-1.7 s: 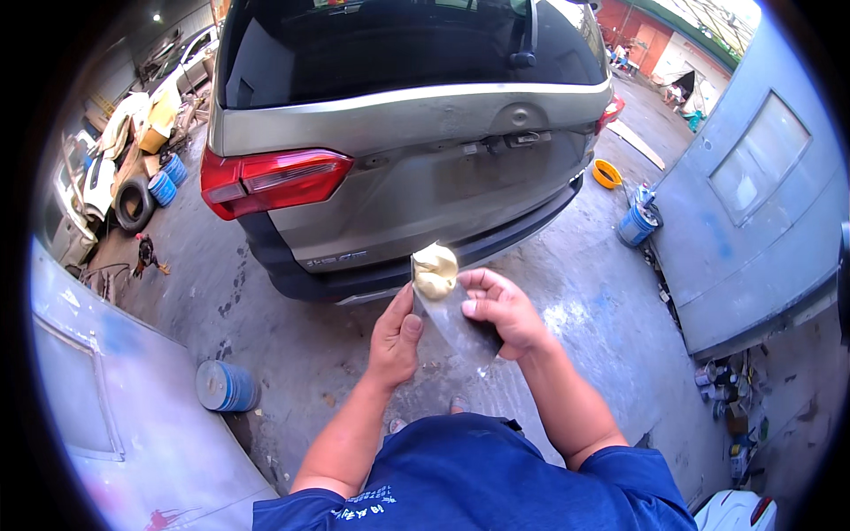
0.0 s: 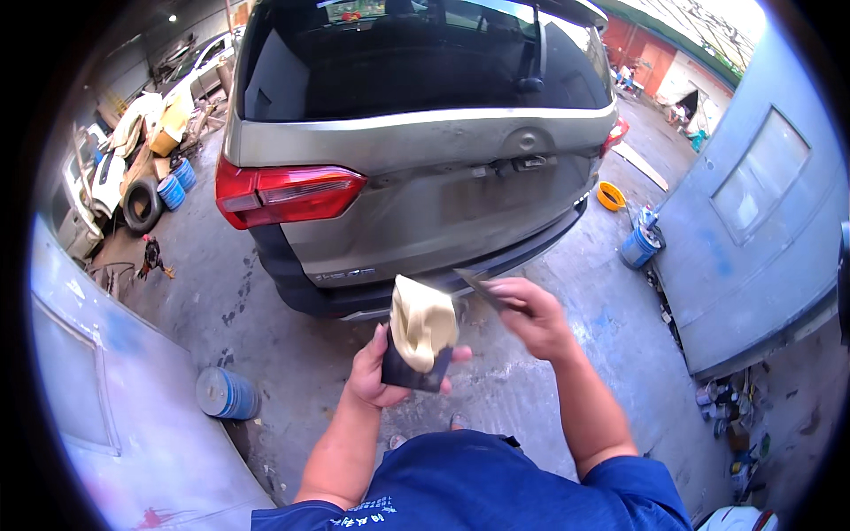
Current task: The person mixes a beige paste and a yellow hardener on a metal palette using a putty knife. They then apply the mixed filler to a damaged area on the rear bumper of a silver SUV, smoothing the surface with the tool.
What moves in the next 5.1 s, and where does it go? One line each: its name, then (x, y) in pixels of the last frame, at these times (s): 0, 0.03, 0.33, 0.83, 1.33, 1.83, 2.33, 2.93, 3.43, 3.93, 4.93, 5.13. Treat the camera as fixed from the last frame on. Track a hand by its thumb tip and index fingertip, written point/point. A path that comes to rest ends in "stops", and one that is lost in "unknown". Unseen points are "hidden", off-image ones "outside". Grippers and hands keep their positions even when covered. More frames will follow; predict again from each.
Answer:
dark metal filler palette: (418, 337) (417, 327) (427, 319) (420, 357) (429, 361) (436, 365) (437, 357) (426, 298) (412, 346) (397, 306) (403, 305) (419, 298)
flat steel putty scraper: (487, 293) (502, 295) (474, 326) (455, 324) (478, 337) (477, 316) (474, 323) (456, 356) (448, 320) (423, 302) (499, 324) (460, 354)
left hand: (377, 328)/(431, 310) (372, 322)/(423, 300) (398, 330)/(428, 297) (380, 338)/(431, 327) (384, 333)/(439, 331) (398, 342)/(449, 347) (408, 334)/(451, 335) (400, 324)/(430, 293) (376, 327)/(424, 319) (370, 310)/(402, 284) (361, 306)/(409, 280) (387, 319)/(424, 283)
right hand: (501, 320)/(491, 293) (508, 320)/(502, 290) (484, 325)/(477, 299) (495, 343)/(472, 339) (499, 333)/(469, 319) (487, 308)/(474, 291) (506, 342)/(482, 331) (467, 347)/(460, 324) (480, 337)/(463, 314) (452, 329)/(430, 307) (512, 331)/(503, 300) (470, 347)/(461, 323)

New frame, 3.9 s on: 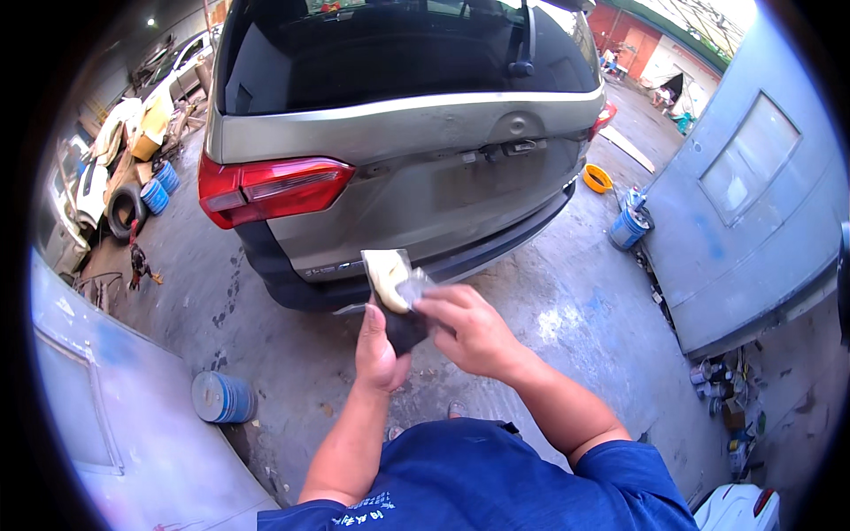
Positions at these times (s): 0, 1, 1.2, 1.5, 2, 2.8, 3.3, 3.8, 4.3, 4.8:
dark metal filler palette: (394, 300) (402, 299) (418, 291) (427, 315) (401, 339) (357, 263) (366, 249) (351, 254) stops
flat steel putty scraper: (422, 295) (501, 313) (461, 346) (484, 299) (445, 293) (479, 222) (447, 147) (425, 132) (415, 125) (414, 159)
left hand: (368, 305)/(398, 277) (358, 303)/(406, 272) (387, 315)/(422, 274) (415, 324)/(424, 292) (351, 326)/(413, 314) (322, 265)/(360, 244) (334, 246)/(368, 233) (321, 243)/(355, 239) stops
right hand: (453, 320)/(430, 300) (515, 320)/(504, 289) (472, 338)/(460, 314) (498, 288)/(483, 254) (469, 318)/(452, 297) (483, 247)/(482, 228) (444, 171)/(448, 146) (420, 153)/(425, 129) (409, 146)/(414, 122) (405, 180)/(409, 153)

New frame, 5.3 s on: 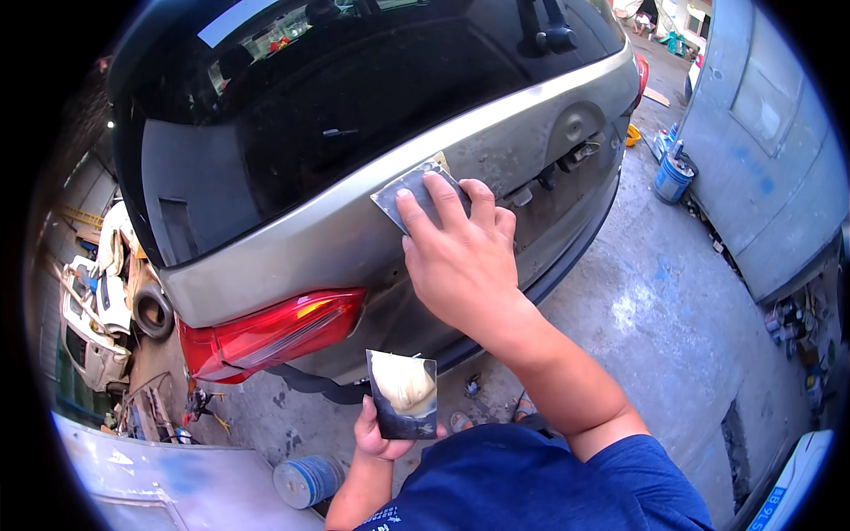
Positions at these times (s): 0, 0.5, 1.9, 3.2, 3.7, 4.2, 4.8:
dark metal filler palette: (402, 394) (402, 391) (406, 342) (393, 325) (403, 334) (409, 339) (403, 346)
flat steel putty scraper: (416, 200) (442, 259) (496, 201) (483, 166) (478, 188) (485, 200) (469, 203)
left hand: (358, 397)/(402, 369) (357, 393)/(401, 366) (381, 377)/(400, 314) (391, 382)/(378, 310) (398, 388)/(390, 319) (401, 391)/(395, 324) (398, 396)/(388, 326)
right hand: (424, 244)/(414, 201) (442, 289)/(434, 257) (491, 236)/(490, 203) (487, 206)/(481, 162) (485, 223)/(478, 181) (483, 236)/(481, 196) (467, 244)/(466, 206)

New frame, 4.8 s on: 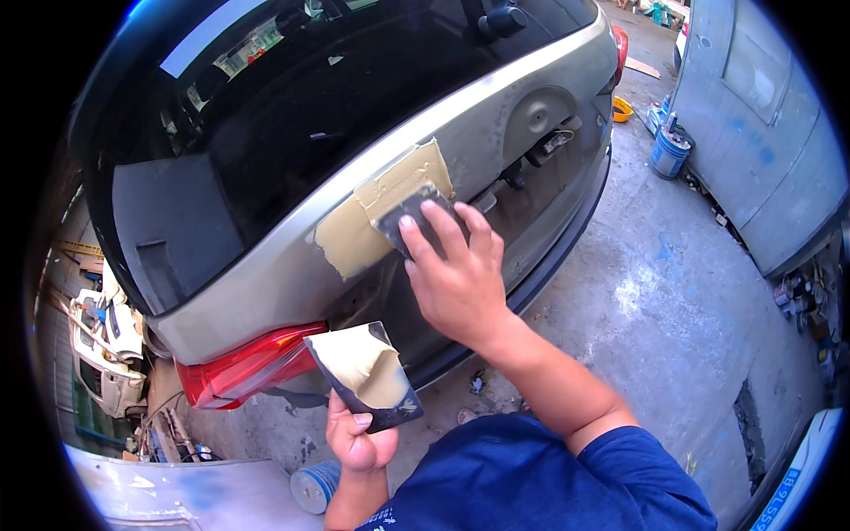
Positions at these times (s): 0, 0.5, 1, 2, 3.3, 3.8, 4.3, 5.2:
dark metal filler palette: (365, 376) (363, 373) (364, 376) (363, 372) (400, 336) (409, 345) (418, 354) (429, 345)
flat steel putty scraper: (417, 223) (457, 203) (438, 241) (468, 197) (489, 154) (457, 156) (496, 157) (495, 130)
left hand: (364, 424)/(349, 358) (363, 425)/(347, 358) (362, 428)/(345, 362) (364, 422)/(347, 355) (413, 400)/(381, 325) unknown
right hand: (421, 266)/(412, 228) (457, 246)/(454, 211) (437, 277)/(433, 247) (466, 241)/(462, 207) (500, 197)/(493, 152) (467, 200)/(458, 157) (501, 201)/(496, 160) (504, 173)/(498, 135)

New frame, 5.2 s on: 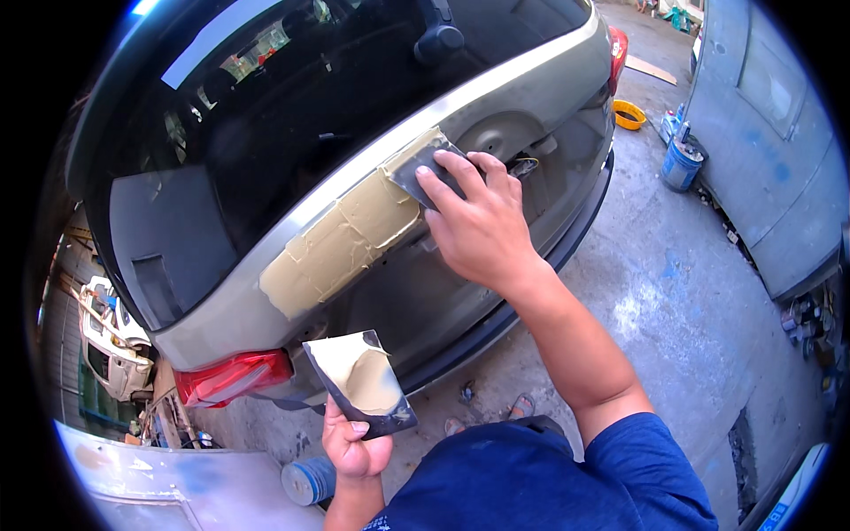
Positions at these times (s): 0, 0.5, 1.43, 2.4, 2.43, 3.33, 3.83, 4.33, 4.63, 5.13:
dark metal filler palette: (360, 382) (363, 382) (362, 384) (340, 394) (338, 395) (321, 401) (321, 400) (330, 381) (358, 358) (401, 336)
flat steel putty scraper: (429, 171) (441, 214) (454, 226) (399, 258) (397, 257) (390, 279) (402, 262) (413, 333) (407, 378) (521, 383)
left hand: (361, 433)/(346, 367) (362, 434)/(350, 368) (362, 435)/(352, 370) (334, 440)/(328, 379) (332, 441)/(327, 380) (315, 441)/(312, 382) (313, 441)/(310, 384) (321, 424)/(319, 362) (355, 406)/(347, 339) (418, 401)/(373, 327)
right hand: (440, 216)/(430, 177) (452, 249)/(437, 219) (456, 263)/(449, 232) (407, 294)/(400, 266) (404, 292)/(396, 264) (389, 306)/(382, 287) (400, 291)/(392, 272) (415, 379)/(412, 341) (423, 425)/(409, 396) (546, 391)/(524, 367)

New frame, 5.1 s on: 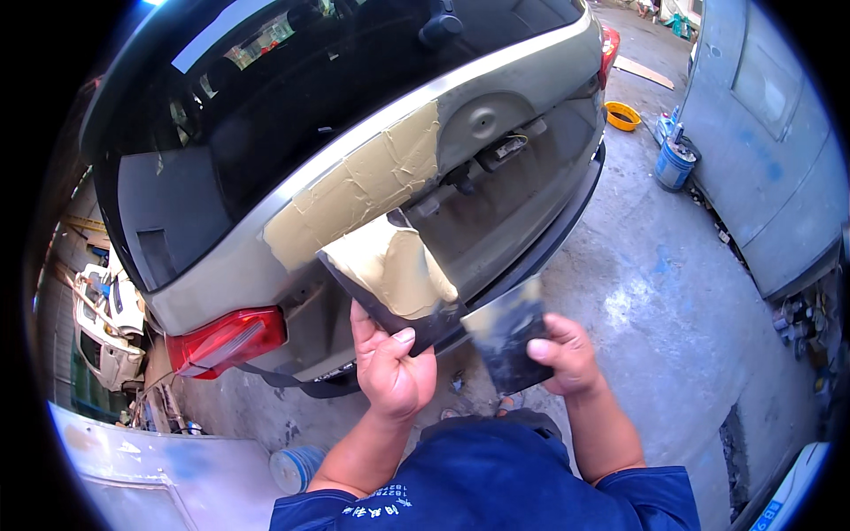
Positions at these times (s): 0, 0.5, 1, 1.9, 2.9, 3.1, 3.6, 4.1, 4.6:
dark metal filler palette: (394, 279) (441, 342) (403, 376) (434, 293) (337, 297) (364, 314) (376, 341) (377, 342) hidden
flat steel putty scraper: (510, 336) (481, 365) (417, 379) (532, 256) (451, 276) (447, 220) (425, 202) (431, 198) (437, 190)
left hand: (409, 344)/(368, 270) (433, 378)/(442, 340) (377, 373)/(387, 344) (423, 310)/(416, 289) (350, 344)/(325, 310) (355, 351)/(338, 312) (368, 370)/(359, 335) (368, 369)/(359, 334) unknown
right hand: (534, 343)/(513, 321) (497, 364)/(496, 329) (467, 407)/(418, 401) (550, 271)/(542, 237) (456, 314)/(451, 287) (447, 259)/(448, 228) (423, 237)/(419, 208) (429, 234)/(425, 207) (436, 227)/(431, 200)

